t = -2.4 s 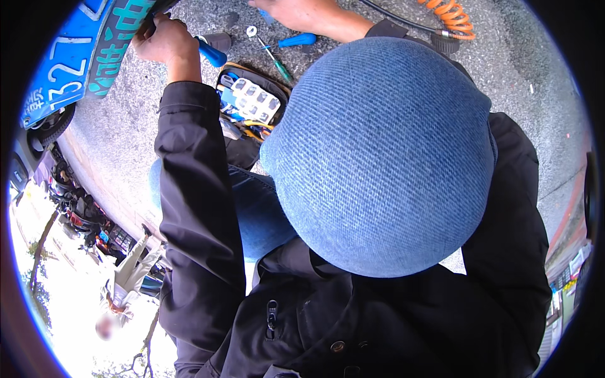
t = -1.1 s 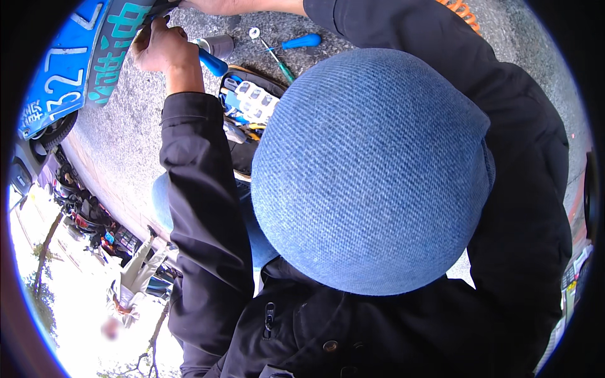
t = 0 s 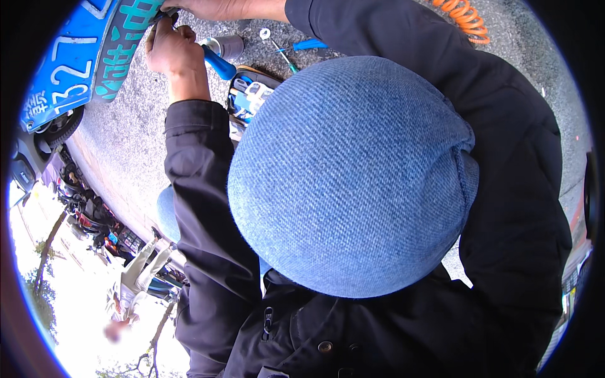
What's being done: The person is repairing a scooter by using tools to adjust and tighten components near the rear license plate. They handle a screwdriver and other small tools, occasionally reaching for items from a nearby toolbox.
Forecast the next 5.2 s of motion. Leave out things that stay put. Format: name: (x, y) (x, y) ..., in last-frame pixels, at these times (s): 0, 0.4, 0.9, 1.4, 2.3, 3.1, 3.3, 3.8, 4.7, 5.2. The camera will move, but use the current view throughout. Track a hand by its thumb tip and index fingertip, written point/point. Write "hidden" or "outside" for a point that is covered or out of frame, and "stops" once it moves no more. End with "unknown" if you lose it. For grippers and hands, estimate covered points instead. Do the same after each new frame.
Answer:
blue-handled tire plug tool: (216, 62) (219, 57) (217, 64) (216, 63) (211, 69) (235, 83) (275, 97) (280, 87) stops
left hand: (165, 17)/(161, 21) (161, 17)/(167, 12) (163, 16)/(166, 18) (163, 19)/(166, 23) (160, 20)/(165, 22) (191, 33)/(193, 31) (243, 41)/(244, 42) (159, 40)/(167, 33) (160, 24)/(164, 16) (160, 23)/(165, 18)
right hand: (174, 7)/(167, 6) (177, 5)/(172, 4) (180, 4)/(175, 5) (177, 7)/(170, 7) (185, 4)/(176, 3) outside outside outside (178, 2)/outside (181, 8)/(178, 2)

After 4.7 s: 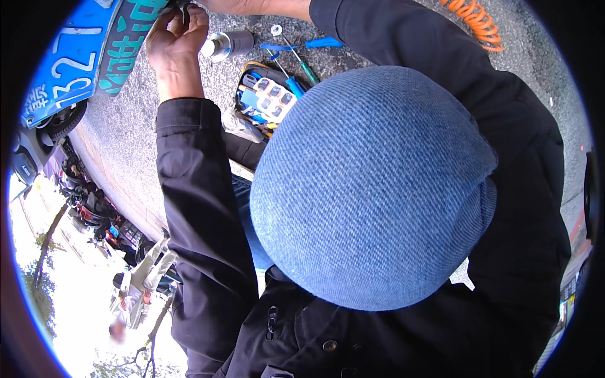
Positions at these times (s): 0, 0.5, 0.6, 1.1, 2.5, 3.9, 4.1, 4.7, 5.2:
blue-handled tire plug tool: (292, 83) (292, 83) (292, 83) (292, 83) (292, 83) (305, 93) (302, 98) (278, 129) (264, 134)
flat silver blade: hidden hidden hidden hidden (325, 53) hidden hidden (249, 97) (237, 107)
left hand: (165, 18)/(170, 10) (165, 17)/(170, 12) (163, 20)/(169, 16) (162, 23)/(169, 17) (262, 90)/(262, 88) (301, 79)/(302, 73) (299, 82)/(300, 74) (270, 122)/(272, 117) (210, 106)/(201, 91)
right hand: outside (188, 1)/outside (189, 3)/outside outside (333, 63)/(334, 55) (333, 45)/(328, 32) (332, 46)/(330, 36) (332, 57)/(338, 46) (304, 51)/(298, 49)

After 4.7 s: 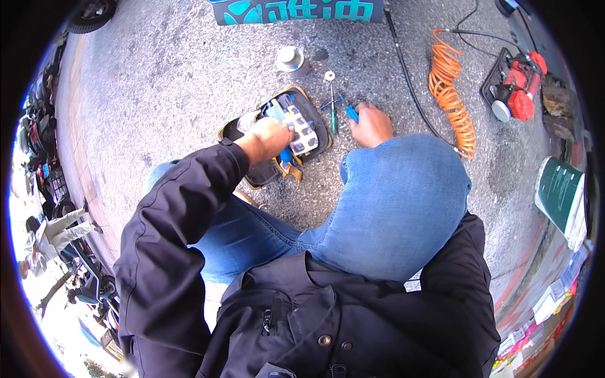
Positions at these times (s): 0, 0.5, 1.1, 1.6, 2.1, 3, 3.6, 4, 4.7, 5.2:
orange coiled air hose with black end: (447, 95) (447, 95) (447, 95) (442, 93) (455, 96) (445, 87) (440, 82) (437, 77) (440, 79) (435, 78)
left hand: (277, 142)/(280, 139) (255, 99)/(252, 81) (246, 90)/(237, 87) (250, 70)/(236, 79) (282, 27)/(265, 18) (306, 11)/(291, 12) (308, 13)/(296, 18) (336, 22)/outside (333, 6)/outside (335, 5)/outside
right hand: (352, 118)/(360, 112) (335, 102)/(331, 99) (327, 95)/(328, 93) (379, 21)/(383, 18) (368, 17)/(372, 11) (335, 2)/(332, 5) outside outside outside outside

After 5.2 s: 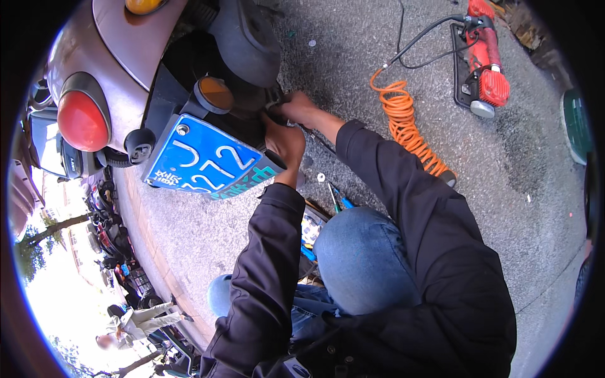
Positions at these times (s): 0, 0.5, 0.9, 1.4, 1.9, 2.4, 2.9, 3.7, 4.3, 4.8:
left hand: (288, 123)/(261, 107) (287, 121)/(266, 106) (308, 154)/(288, 132) (328, 226)/(328, 208) (331, 227)/(326, 210) (325, 277)/(329, 266) (283, 343)/(281, 346) (255, 337)/(246, 348) outside unknown
right hand: (271, 111)/(275, 110) (273, 112)/(288, 114) (283, 113)/(299, 109) (482, 40)/(489, 36) (477, 38)/(498, 31) (334, 321)/(322, 303) (382, 374)/(390, 359) unknown

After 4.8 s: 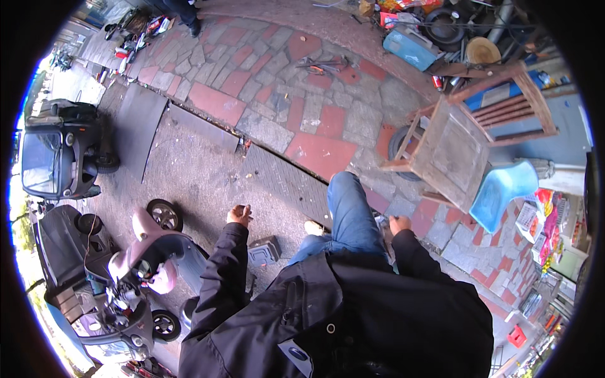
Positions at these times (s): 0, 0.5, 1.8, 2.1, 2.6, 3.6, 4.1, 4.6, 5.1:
clear plastic bottle with blue label: hidden hidden outside outside outside (208, 130) (261, 310) (336, 366) outside
left hand: (248, 205)/(248, 209) (242, 172)/(237, 179) outside outside outside (335, 39)/(337, 35) (374, 249)/(375, 246) (337, 355)/(343, 363) outside
right hand: (390, 216)/(393, 220) (352, 66)/(357, 73) outside outside outside (171, 152)/(175, 142) (240, 328)/(238, 317) (334, 373)/(328, 373) outside

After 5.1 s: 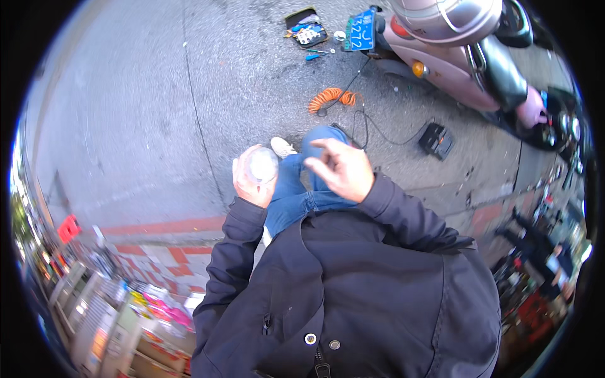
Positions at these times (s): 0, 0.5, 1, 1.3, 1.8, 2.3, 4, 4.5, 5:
orange coiled air hose with black end: (330, 96) (330, 96) (330, 96) (330, 96) (330, 96) (330, 96) (330, 96) (330, 96) (352, 105)
clear plastic bottle with blue label: (260, 166) (269, 49) (317, 54) (322, 67) (331, 72) stops
left hand: (275, 167)/(261, 148) (263, 63)/(273, 44) (302, 59)/(318, 56) (310, 67)/(323, 71) (321, 73)/(333, 75) (323, 74)/(333, 71) (370, 34)/(369, 26) (368, 44)/(371, 33) (360, 50)/(363, 44)
right hand: (308, 165)/(315, 146) (318, 134)/(318, 140) (328, 152)/(324, 155) (351, 163)/(343, 172) (356, 162)/(350, 168) (356, 161)/(349, 167) (358, 153)/(353, 158) (369, 127)/(372, 132) (374, 59)/(372, 58)

